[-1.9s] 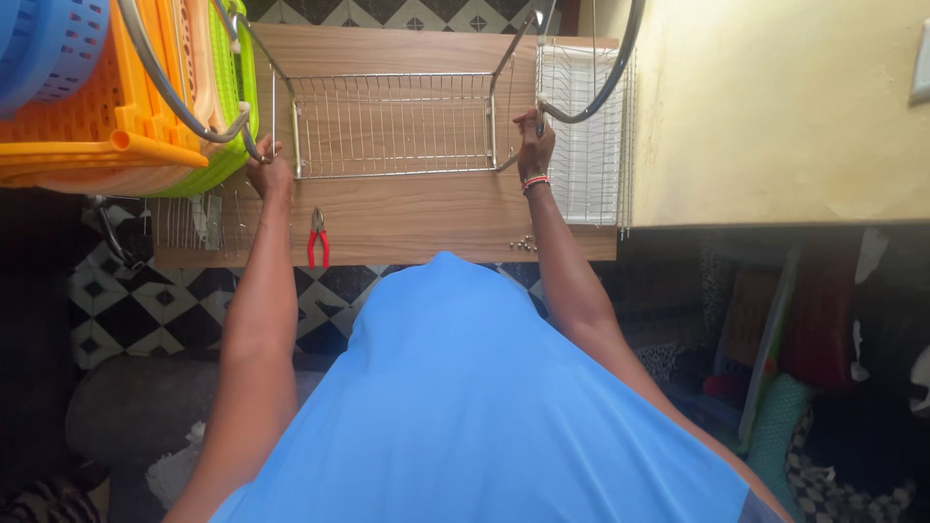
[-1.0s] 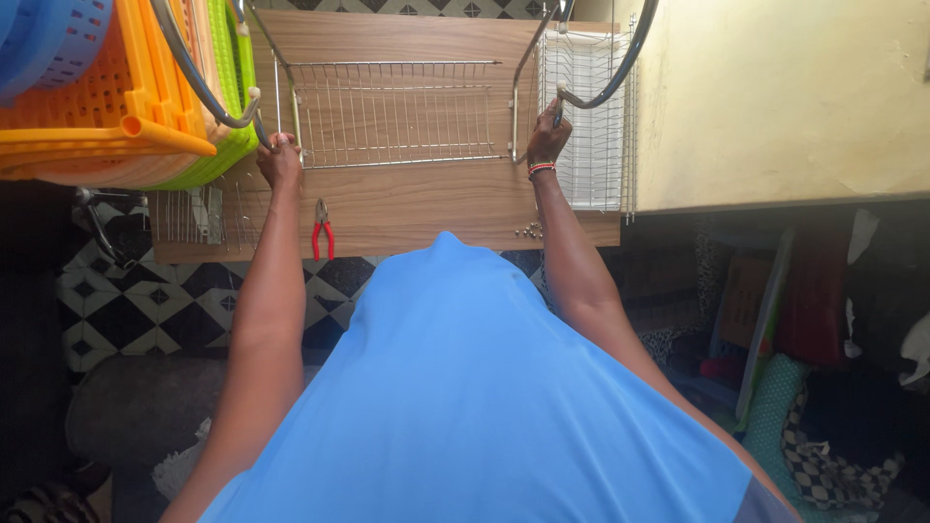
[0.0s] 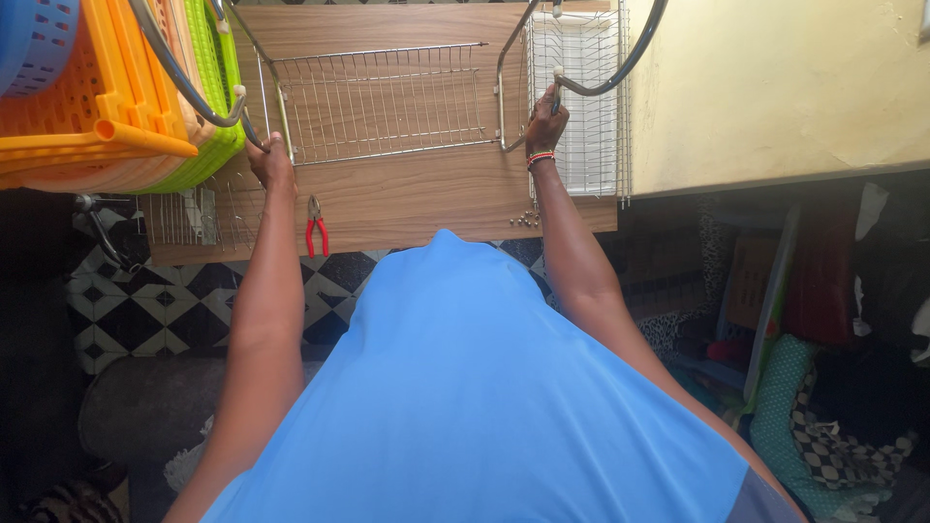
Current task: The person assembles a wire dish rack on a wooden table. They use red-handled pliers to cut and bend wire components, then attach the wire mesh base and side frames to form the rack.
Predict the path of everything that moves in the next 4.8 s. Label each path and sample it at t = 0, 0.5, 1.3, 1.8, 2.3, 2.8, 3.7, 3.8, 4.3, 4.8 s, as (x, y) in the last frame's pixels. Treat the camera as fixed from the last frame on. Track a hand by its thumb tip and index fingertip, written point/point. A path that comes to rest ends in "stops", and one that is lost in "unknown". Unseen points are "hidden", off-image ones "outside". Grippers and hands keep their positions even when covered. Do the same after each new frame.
chrome tubular side frame: (559, 61) (560, 64) (560, 74) (537, 72) (504, 97) (470, 95) (459, 103) (457, 99) (447, 106) (447, 106)
chrome tubular side frame: (232, 76) (236, 79) (265, 101) (257, 106) (270, 112) (287, 133) (288, 134) (285, 133) (285, 122) (307, 137)
flat wire rack shelf: (387, 102) (380, 102) (381, 102) (363, 83) (354, 79) (363, 94) (370, 91) (371, 86) (350, 64) (351, 61)
left hand: (273, 132)/(253, 126) (266, 136)/(269, 129) (297, 144)/(303, 151) (306, 148)/(315, 147) (324, 144)/(328, 140) (337, 153)/(347, 148) (344, 150)/(356, 149) (344, 150)/(355, 148) (337, 145)/(345, 147) (337, 151)/(307, 156)
right hand: (554, 85)/(541, 115) (557, 85)/(541, 118) (563, 91)/(546, 120) (552, 90)/(549, 94) (538, 97)/(535, 88) (502, 87)/(496, 82) (491, 100)/(497, 83) (490, 100)/(495, 83) (392, 137)/(387, 130) (383, 125)/(391, 111)

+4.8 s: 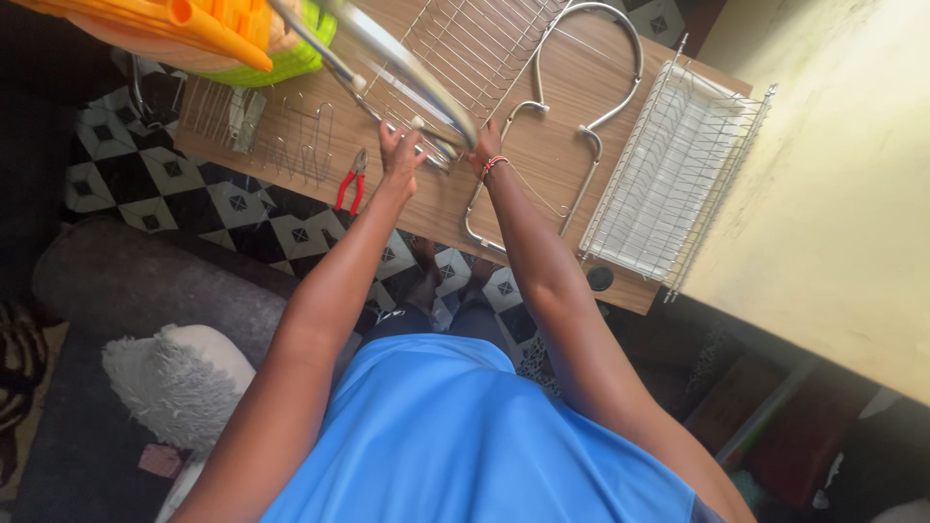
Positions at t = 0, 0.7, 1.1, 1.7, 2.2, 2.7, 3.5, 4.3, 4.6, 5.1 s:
chrome tubular side frame: (395, 105) (413, 111) (442, 90) (476, 131) (486, 123) (478, 122) (498, 28) (539, 28) (545, 55) (424, 54)
flat wire rack shelf: (477, 51) (474, 48) (481, 81) (523, 90) (516, 89) (511, 91) (503, 61) (533, 41) (560, 33) (591, 64)
left hand: (418, 134)/(386, 122) (435, 145)/(420, 128) (341, 105)/(373, 96) (414, 122)/(397, 135) (415, 121)/(428, 125) (413, 128)/(429, 132) (402, 135)/(435, 117) (400, 109)/(442, 129) (386, 110)/(423, 136) (383, 143)/(425, 146)
right hand: (474, 125)/(488, 112) (476, 122)/(493, 110) (534, 118)/(507, 114) (540, 133)/(551, 127) (551, 129)/(556, 117) (550, 122)/(533, 121) (539, 126)/(551, 109) (545, 115)/(564, 94) (560, 110)/(581, 89) (592, 134)/(610, 107)

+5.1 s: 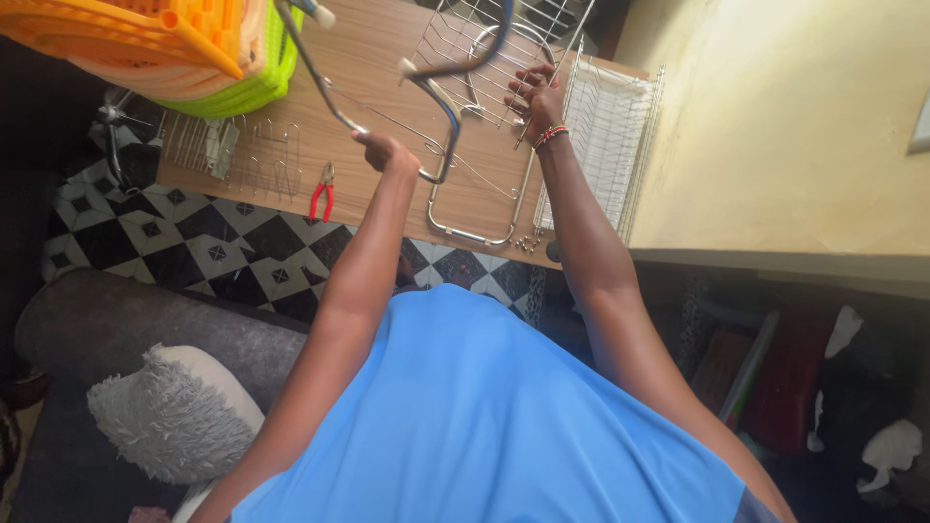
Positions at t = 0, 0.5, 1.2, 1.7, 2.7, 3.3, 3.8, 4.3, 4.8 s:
chrome tubular side frame: (375, 58) (415, 62) (472, 94) (492, 118) stops
flat wire rack shelf: (511, 36) (541, 85) (610, 129) (594, 141) (528, 102) (490, 62) (540, 95) (616, 159) (628, 173)
left hand: (351, 133)/(387, 136) (360, 163)/(386, 169) (422, 189)/(437, 193) (461, 201)/(470, 206) (436, 158)/(446, 160) (414, 126)/(428, 120) (477, 168)/(484, 159) (567, 225)/(580, 207) (580, 214)/(589, 201)
right hand: (526, 95)/(534, 69) (565, 131)/(571, 99) (628, 181)/(639, 164) (613, 203)/(623, 185) (554, 180)/(562, 164) (527, 166)/(536, 133) (593, 212)/(593, 196) (648, 262)/(657, 243) (655, 273)/(668, 248)

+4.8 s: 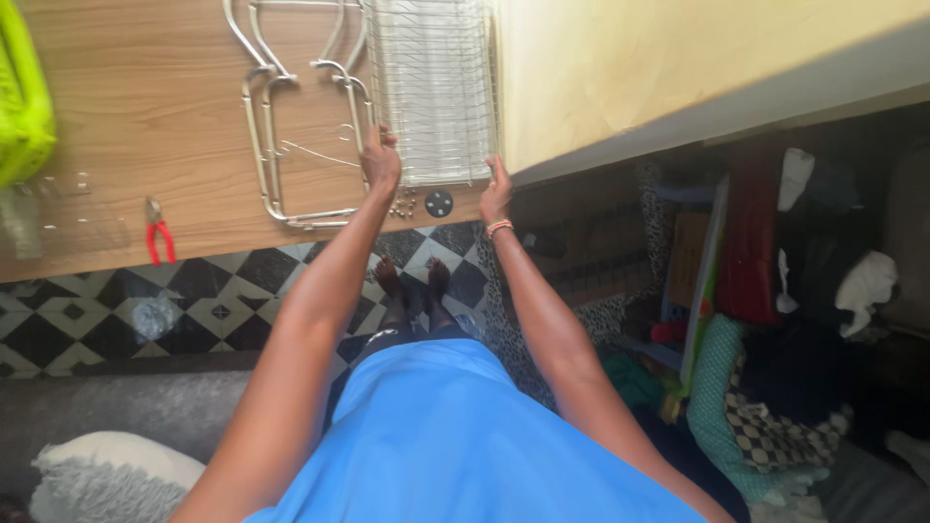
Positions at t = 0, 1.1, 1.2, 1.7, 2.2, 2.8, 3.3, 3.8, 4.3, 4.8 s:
chrome tubular side frame: (295, 81) (295, 81) (295, 81) (295, 81) (277, 79) outside outside outside outside outside
flat wire rack shelf: (430, 80) (410, 69) stops
left hand: (380, 146)/(385, 128) (339, 158)/(339, 151) (304, 162)/(303, 155) (210, 191)/(206, 177) (194, 157)/(209, 164) (66, 103)/(98, 103) outside outside outside (187, 67)/(145, 18)
right hand: (495, 182)/(498, 150) (434, 184)/(421, 165) (377, 187)/(360, 169) (313, 196)/(312, 160) (296, 154)/(305, 140) (246, 73)/(250, 110) (195, 128)/(226, 138) (247, 81)/(279, 49) (243, 77)/(245, 96) (210, 119)/(225, 110)

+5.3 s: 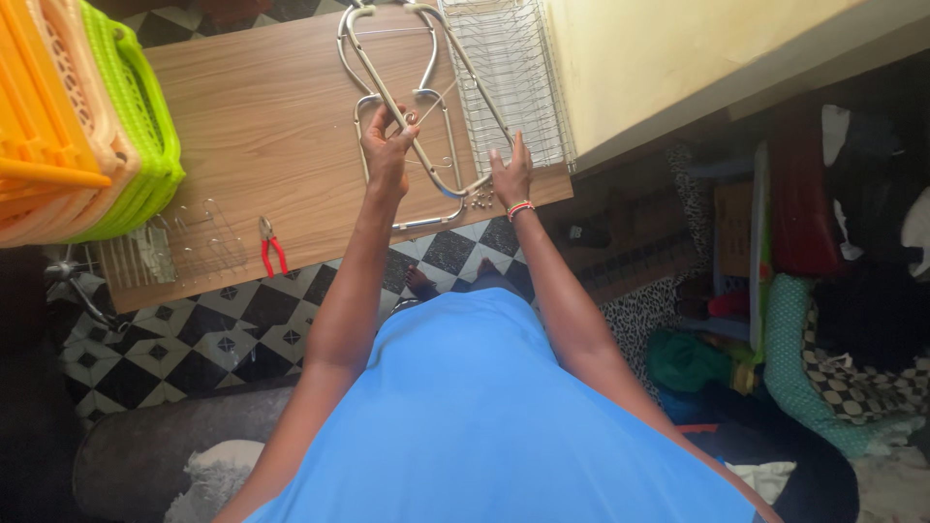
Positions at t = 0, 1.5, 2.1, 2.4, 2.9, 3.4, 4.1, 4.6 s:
chrome tubular side frame: (398, 108) (398, 108) (398, 108) (398, 108) (398, 108) (398, 108) (398, 108) (377, 112)
chrome tubular side frame: (400, 29) (507, 61) (497, 65) (514, 65) (497, 67) stops
left hand: (414, 129)/(401, 105) (496, 156)/(489, 144) (493, 155)/(480, 153) (496, 159)/(469, 141) (496, 159)/(468, 135) (484, 160)/(453, 142) (354, 198)/(333, 181) (317, 189)/(333, 195)
right hand: (493, 151)/(522, 128) (568, 159)/(581, 129) (567, 154)/(577, 129) (580, 161)/(592, 127) (586, 146)/(588, 118) (569, 155)/(566, 129) (414, 186)/(417, 156) (417, 169)/(423, 166)

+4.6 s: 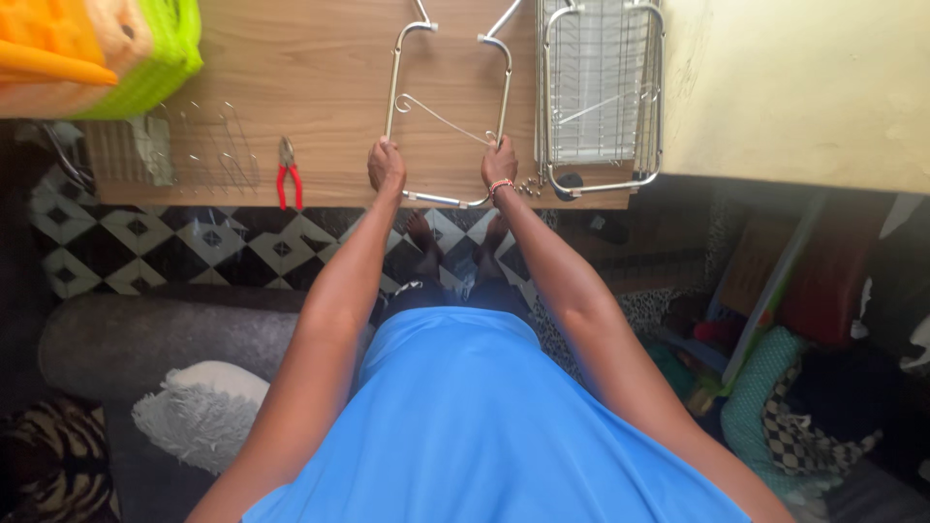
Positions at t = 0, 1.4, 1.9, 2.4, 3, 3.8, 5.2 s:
chrome tubular side frame: (456, 55) outside (592, 22) (586, 30) (593, 31) (576, 47) (575, 39)
left hand: (382, 138)/(395, 146) (529, 144)/(525, 132) (587, 152)/(578, 140) (587, 153)/(571, 130) (582, 135)/(560, 120) (569, 34)/(567, 51) (585, 28)/(580, 47)
right hand: (493, 140)/(498, 137) (631, 153)/(643, 137) (682, 167)/(700, 146) (681, 170)/(699, 145) (687, 156)/(706, 129) (673, 36)/(679, 47) (680, 42)/(659, 51)

